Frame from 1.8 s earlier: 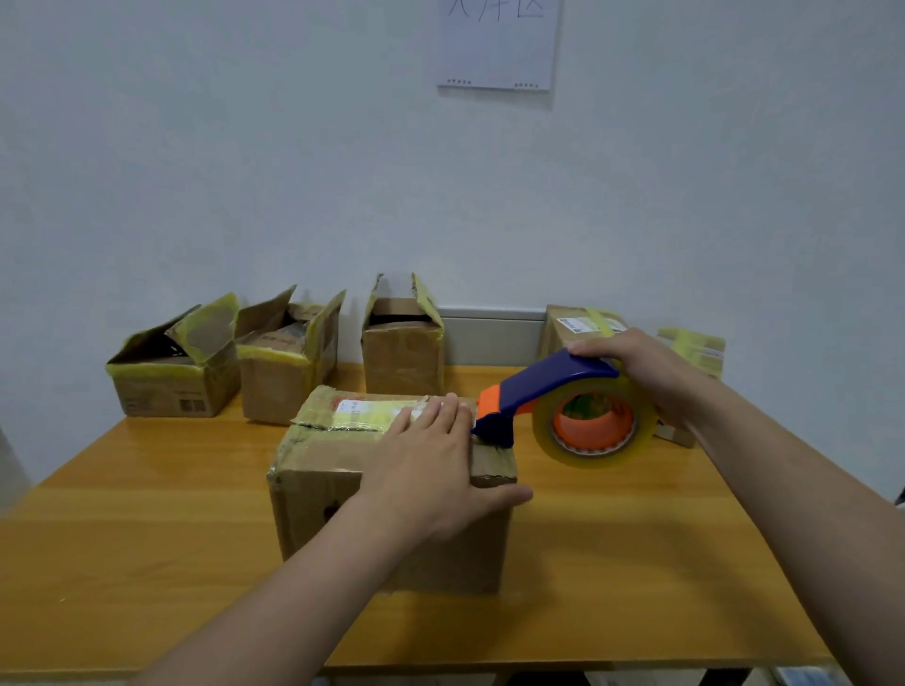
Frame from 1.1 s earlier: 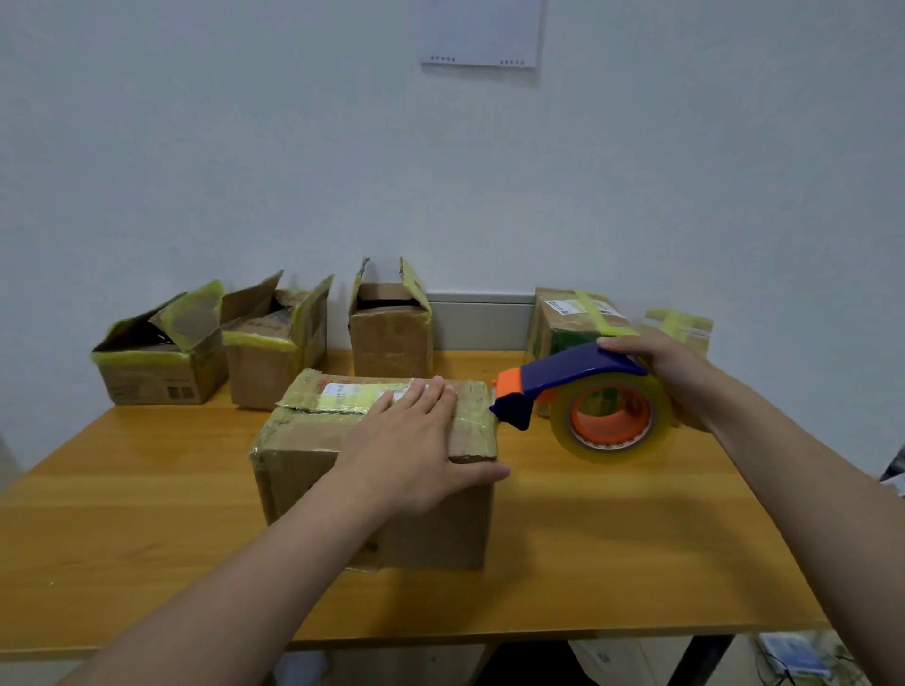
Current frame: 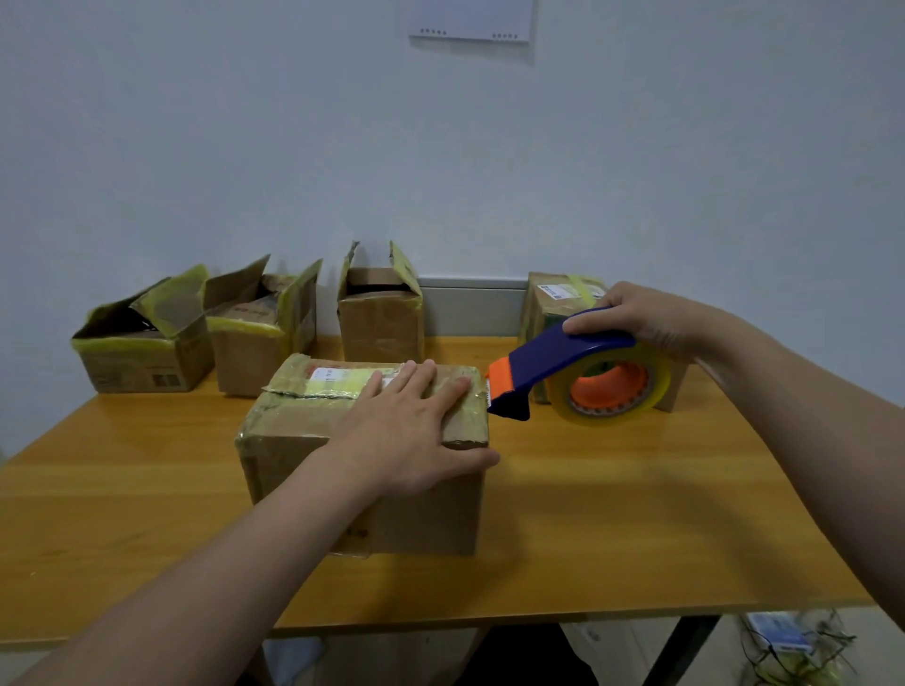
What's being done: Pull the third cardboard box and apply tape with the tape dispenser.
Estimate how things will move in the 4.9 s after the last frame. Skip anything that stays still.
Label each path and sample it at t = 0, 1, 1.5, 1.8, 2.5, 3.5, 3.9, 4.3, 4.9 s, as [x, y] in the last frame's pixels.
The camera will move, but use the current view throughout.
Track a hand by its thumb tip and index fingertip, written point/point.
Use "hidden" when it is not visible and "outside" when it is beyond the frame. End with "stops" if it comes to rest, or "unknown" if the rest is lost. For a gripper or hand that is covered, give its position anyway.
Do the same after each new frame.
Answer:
blue and orange tape dispenser: [585, 366] [568, 411] [546, 337] [510, 307] [499, 309] [460, 308] [460, 308] [470, 310] [530, 324]
left hand: [498, 449]/[472, 368] [505, 450]/[492, 369] [501, 459]/[483, 358] [496, 449]/[484, 367] [457, 430]/[469, 369] [398, 433]/[368, 373] [385, 435]/[333, 390] [408, 447]/[381, 371] [514, 431]/[469, 379]
right hand: [555, 323]/[582, 345] [520, 379]/[563, 395] [561, 284]/[573, 342] [542, 258]/[523, 296] [540, 285]/[522, 295] [480, 296]/[467, 311] [482, 297]/[468, 309] [503, 295]/[490, 298] [566, 309]/[548, 313]

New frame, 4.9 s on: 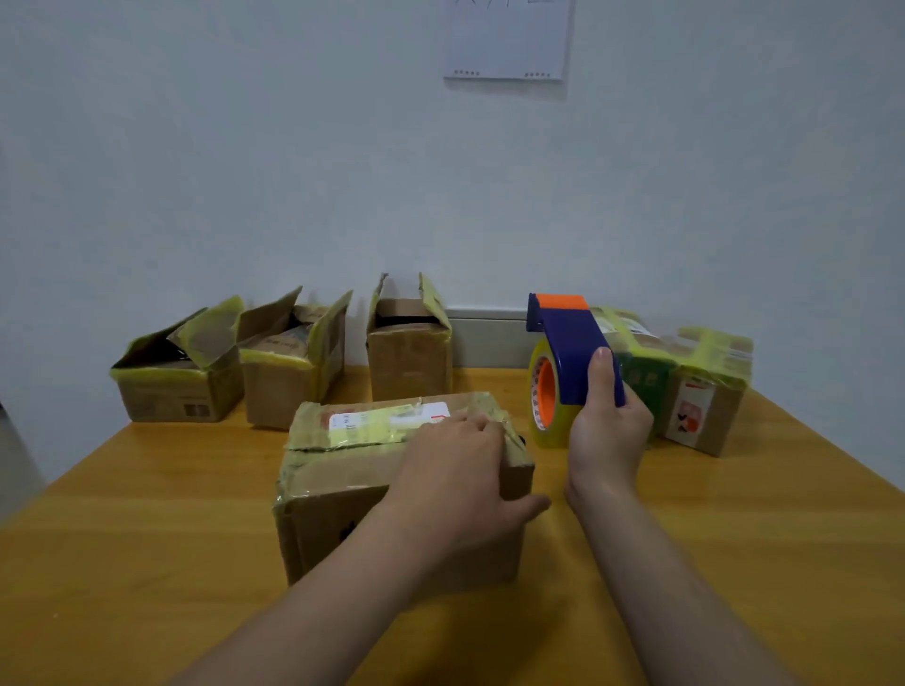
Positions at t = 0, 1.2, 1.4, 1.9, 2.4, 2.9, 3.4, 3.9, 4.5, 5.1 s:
brown cardboard box with white label: [403, 495] [474, 485] [478, 483] [464, 490] stops
blue and orange tape dispenser: [568, 366] [566, 370] [576, 379] [569, 377] [546, 381] [556, 390] [561, 415] [611, 446] [601, 443] [591, 452]
left hand: [553, 484]/[502, 423] [464, 485]/[532, 462] [484, 493]/[515, 466] [434, 338]/[461, 366] [410, 358]/[494, 358] [410, 353]/[476, 368] [429, 396]/[433, 409] [418, 441]/[407, 458] [423, 449]/[409, 465] [423, 454]/[403, 461]
right hand: [608, 352]/[587, 355] [608, 329]/[582, 350] [611, 327]/[581, 350] [612, 332]/[580, 371] [602, 331]/[545, 364] [606, 332]/[549, 361] [598, 358]/[570, 399] [625, 392]/[606, 425] [584, 380]/[597, 429] [581, 388]/[598, 439]

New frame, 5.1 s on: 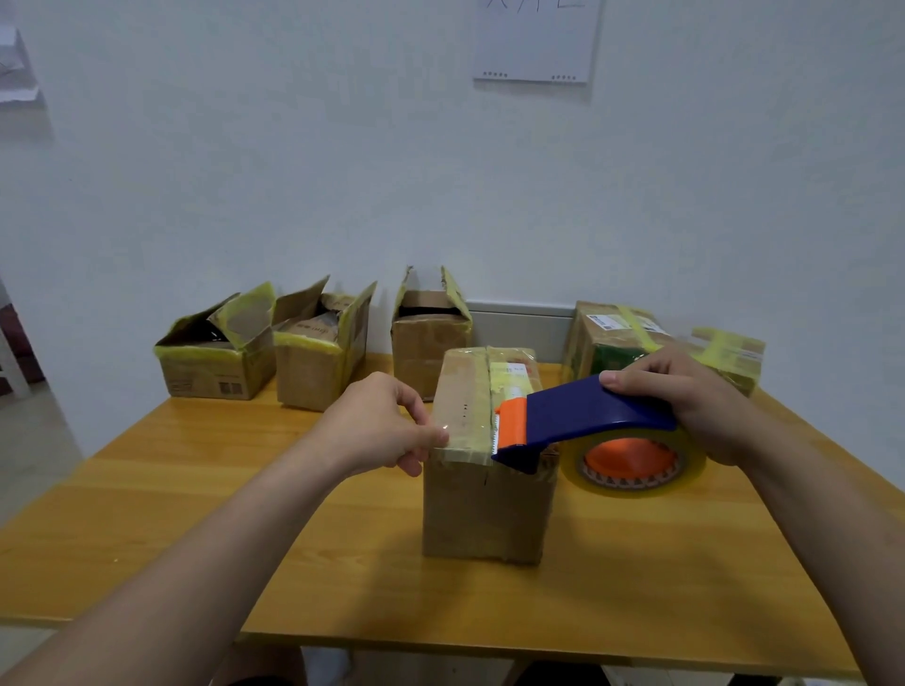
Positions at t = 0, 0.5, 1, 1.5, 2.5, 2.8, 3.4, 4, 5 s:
blue and orange tape dispenser: [607, 430] [606, 429] [611, 432] [656, 443] [681, 442] [670, 441] [681, 453] [678, 430] [597, 364]
left hand: [451, 429]/[433, 436] [433, 408]/[417, 406] [484, 437]/[466, 383] [487, 441]/[473, 390] [526, 450]/[469, 400] [546, 439]/[467, 380] [552, 448]/[480, 389] [553, 452]/[482, 390] [521, 469]/[537, 433]
right hand: [599, 372]/[613, 420] [595, 373]/[604, 416] [610, 376]/[618, 424] [662, 398]/[654, 432] [687, 395]/[696, 433] [673, 394]/[654, 428] [694, 409]/[694, 450] [661, 399]/[662, 407] [625, 325]/[614, 366]

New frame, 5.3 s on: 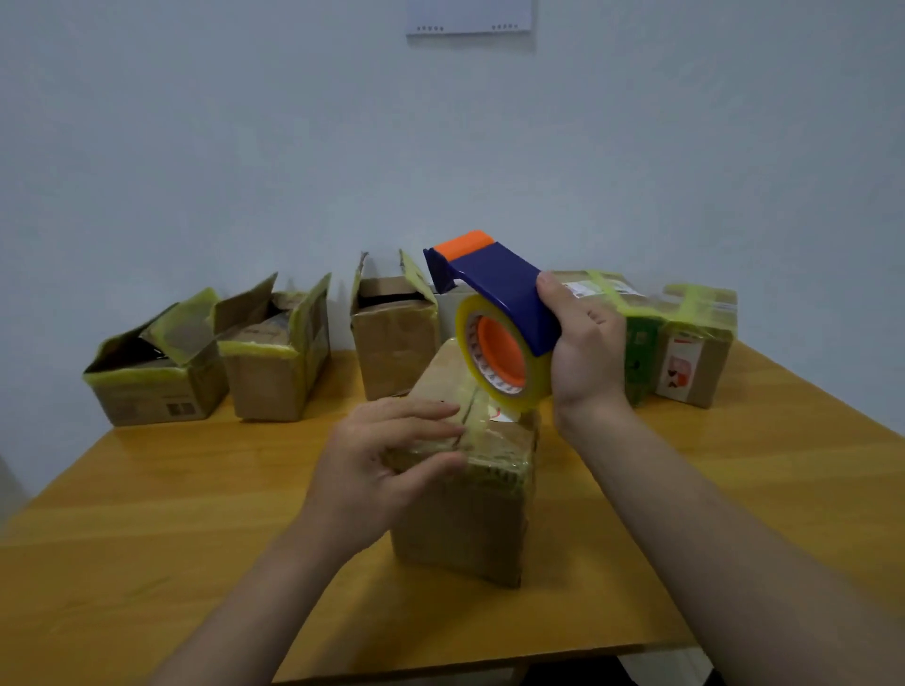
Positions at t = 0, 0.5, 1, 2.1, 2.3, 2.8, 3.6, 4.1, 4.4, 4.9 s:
brown cardboard box with white label: [465, 460] [451, 474] [455, 474] [476, 472] [475, 473] [461, 472] stops
blue and orange tape dispenser: [499, 315] [470, 331] [478, 329] [481, 329] [481, 328] [486, 325] [481, 329] stops
left hand: [464, 451]/[463, 419] [411, 457]/[421, 429] [408, 460]/[416, 437] [472, 469]/[480, 451] [488, 476]/[495, 452] [523, 479]/[521, 456] [506, 484]/[506, 454] [441, 463]/[443, 438] [427, 462]/[428, 436] [409, 459]/[413, 439]
right hand: [541, 277]/[518, 310] [513, 295]/[489, 306] [524, 299]/[499, 306] [528, 297]/[501, 305] [530, 297]/[501, 302] [534, 291]/[497, 304] [528, 295]/[495, 308] [524, 295]/[492, 314] [522, 296]/[492, 310] [526, 297]/[497, 308]

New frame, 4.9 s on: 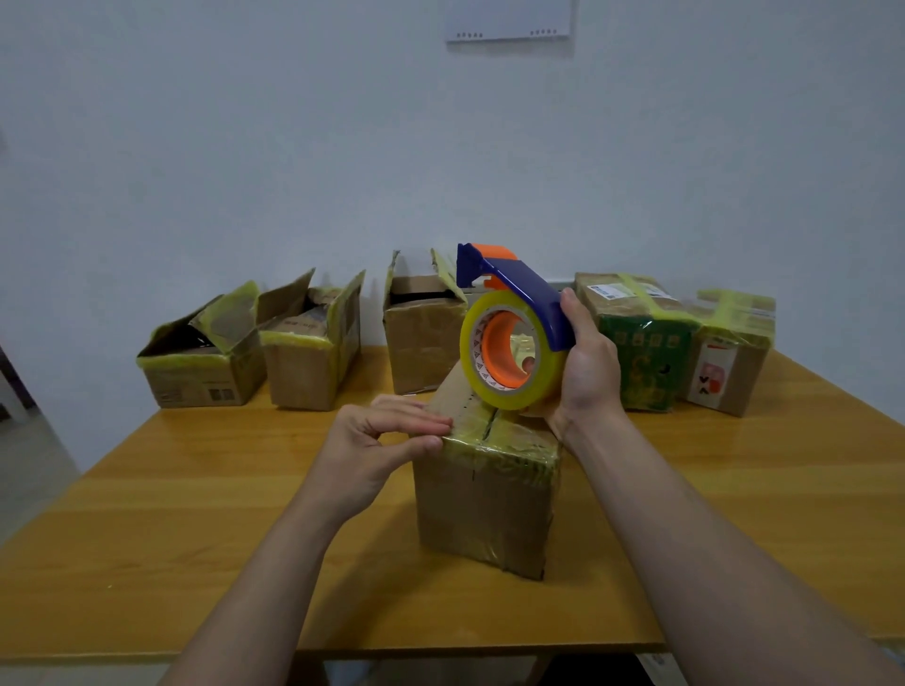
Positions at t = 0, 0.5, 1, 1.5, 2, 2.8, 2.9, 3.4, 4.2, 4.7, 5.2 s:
brown cardboard box with white label: [488, 461] [499, 449] [477, 426] [482, 424] [545, 451] [534, 453] [531, 455] stops
blue and orange tape dispenser: [515, 327] [555, 301] [584, 299] [606, 299] [603, 307] [603, 343] [615, 347] [615, 342] [639, 384] [654, 382] [635, 390]
left hand: [440, 446]/[445, 427] [582, 458]/[516, 434] [382, 406]/[421, 374] [595, 419]/[519, 394] [512, 471]/[509, 402] [497, 472]/[491, 372] [492, 477]/[492, 366] [485, 309]/[518, 319] [514, 386]/[526, 383] [525, 389]/[536, 372] [499, 372]/[510, 384]
right hand: [560, 294]/[530, 304] [614, 278]/[572, 283] [644, 269]/[608, 272] [669, 273]/[631, 274] [663, 263]/[623, 271] [644, 286]/[612, 306] [652, 287]/[617, 312] [673, 281]/[629, 339] [673, 322]/[644, 368] [704, 334]/[660, 365] [671, 339]/[651, 392]

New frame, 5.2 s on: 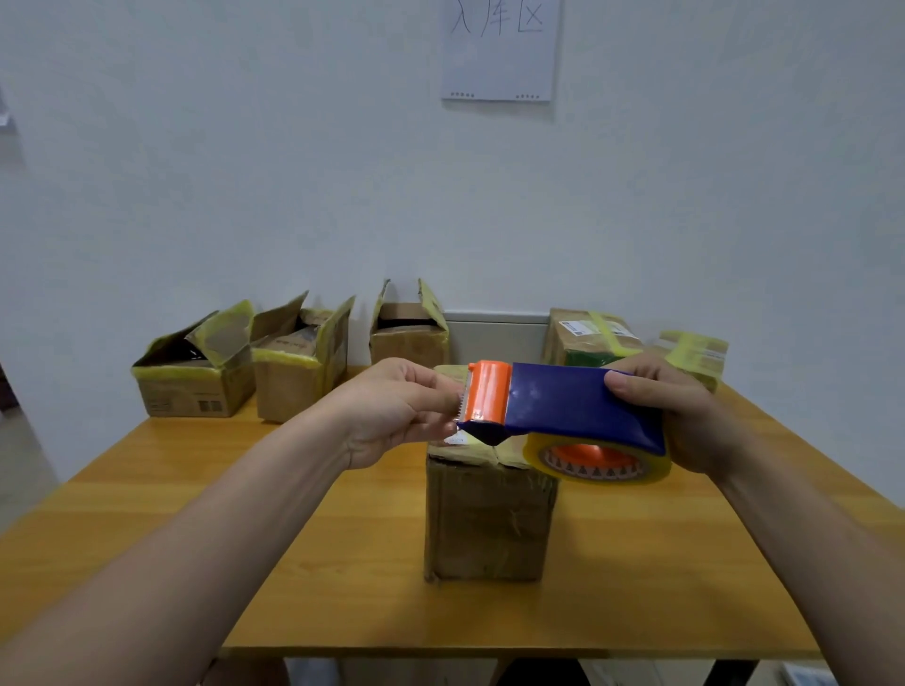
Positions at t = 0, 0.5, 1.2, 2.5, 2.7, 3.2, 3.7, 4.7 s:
blue and orange tape dispenser: [573, 419] [577, 424] [572, 419] [605, 433] [604, 435] [594, 439] [595, 442] [643, 459]
left hand: [464, 398]/[472, 409] [463, 389]/[479, 388] [455, 405]/[469, 410] [448, 435]/[447, 441] [449, 442]/[448, 445] [450, 455]/[444, 455] [432, 439]/[424, 430] [487, 447]/[484, 389]
right hand: [599, 379]/[587, 421] [617, 371]/[564, 412] [607, 372]/[548, 392] [600, 390]/[595, 417] [594, 389]/[584, 412] [570, 392]/[576, 419] [565, 395]/[576, 424] [643, 417]/[634, 442]

